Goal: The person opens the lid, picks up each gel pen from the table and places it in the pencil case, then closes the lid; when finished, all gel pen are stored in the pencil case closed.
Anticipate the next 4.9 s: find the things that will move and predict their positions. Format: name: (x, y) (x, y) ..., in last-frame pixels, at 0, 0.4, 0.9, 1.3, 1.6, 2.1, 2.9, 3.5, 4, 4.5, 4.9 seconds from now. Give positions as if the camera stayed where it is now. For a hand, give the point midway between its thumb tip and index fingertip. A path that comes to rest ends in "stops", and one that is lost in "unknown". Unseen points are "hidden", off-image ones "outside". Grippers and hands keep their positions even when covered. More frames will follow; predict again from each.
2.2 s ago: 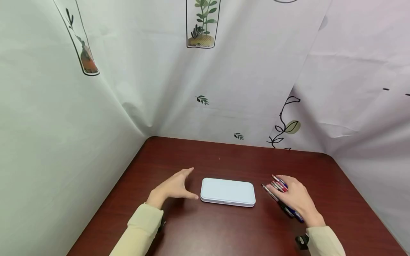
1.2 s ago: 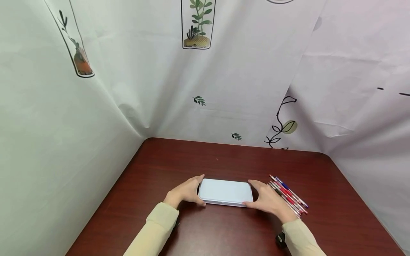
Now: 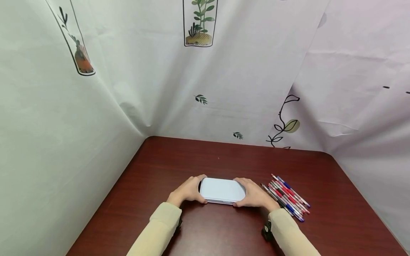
pale blue pencil case: (226, 191) (226, 191) (227, 191) (227, 189) (227, 185) (228, 183) stops
right hand: (231, 194) (231, 193) (233, 189) (243, 179) (246, 171) (250, 166) (251, 166) (260, 169) (273, 176) (286, 184) (294, 191)

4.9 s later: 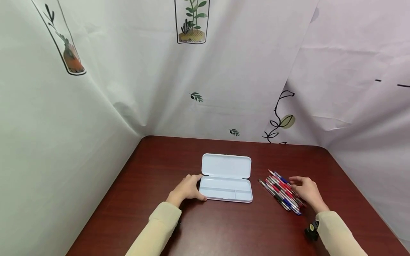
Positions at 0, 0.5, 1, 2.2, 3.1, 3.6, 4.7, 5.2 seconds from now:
blue gel pen: (288, 185) (288, 185) (289, 185) (282, 178) (258, 177) (239, 182) (227, 188) (228, 188)
right hand: (291, 185) (291, 188) (290, 188) (278, 178) (254, 179) (236, 185) (226, 187) (227, 182)

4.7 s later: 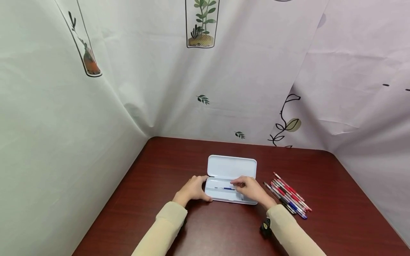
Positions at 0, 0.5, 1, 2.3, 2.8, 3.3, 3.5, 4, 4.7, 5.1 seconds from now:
red gel pen: (293, 191) (293, 191) (293, 191) (293, 191) (293, 191) (293, 191) (293, 191) (293, 190) (293, 185) (288, 182)
right hand: (231, 188) (233, 183) (240, 181) (272, 180) (285, 181) (291, 187) (291, 189) (290, 189) (290, 185) (285, 183)

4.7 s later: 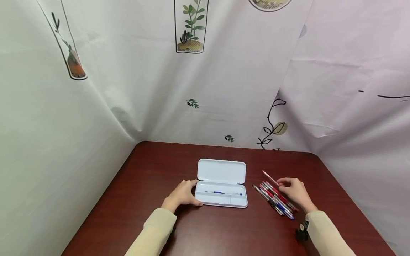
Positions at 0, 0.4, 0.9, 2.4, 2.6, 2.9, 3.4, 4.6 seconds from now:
red gel pen: (281, 186) (276, 184) (268, 183) (238, 188) (235, 188) (230, 189) (224, 191) (221, 189)
right hand: (278, 187) (273, 185) (267, 185) (237, 191) (234, 191) (230, 192) (223, 193) (225, 190)

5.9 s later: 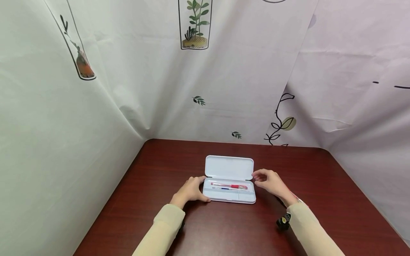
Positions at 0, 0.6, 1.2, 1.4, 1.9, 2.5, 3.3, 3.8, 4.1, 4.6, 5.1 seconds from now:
red gel pen: (290, 192) (290, 192) (290, 192) (290, 192) (290, 192) (290, 191) (292, 190) (291, 187) (286, 185) (279, 183) (273, 183)
right hand: (253, 181) (264, 182) (274, 185) (277, 186) (286, 190) (290, 192) (290, 192) (288, 190) (282, 187) (274, 185) (268, 184)

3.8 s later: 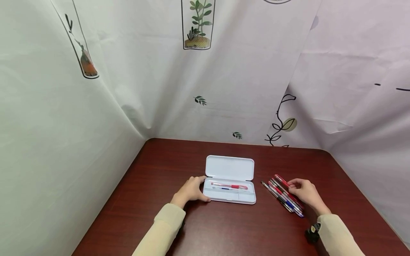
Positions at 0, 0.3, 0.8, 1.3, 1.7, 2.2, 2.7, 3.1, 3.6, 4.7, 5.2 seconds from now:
red gel pen: (291, 188) (286, 186) (279, 184) (273, 183) (265, 183) (257, 184) (251, 185) (245, 184) (239, 186) (232, 184) (232, 184)
right hand: (289, 190) (282, 188) (275, 186) (269, 184) (261, 184) (253, 186) (245, 188) (240, 188) (234, 189) (231, 186) (236, 184)

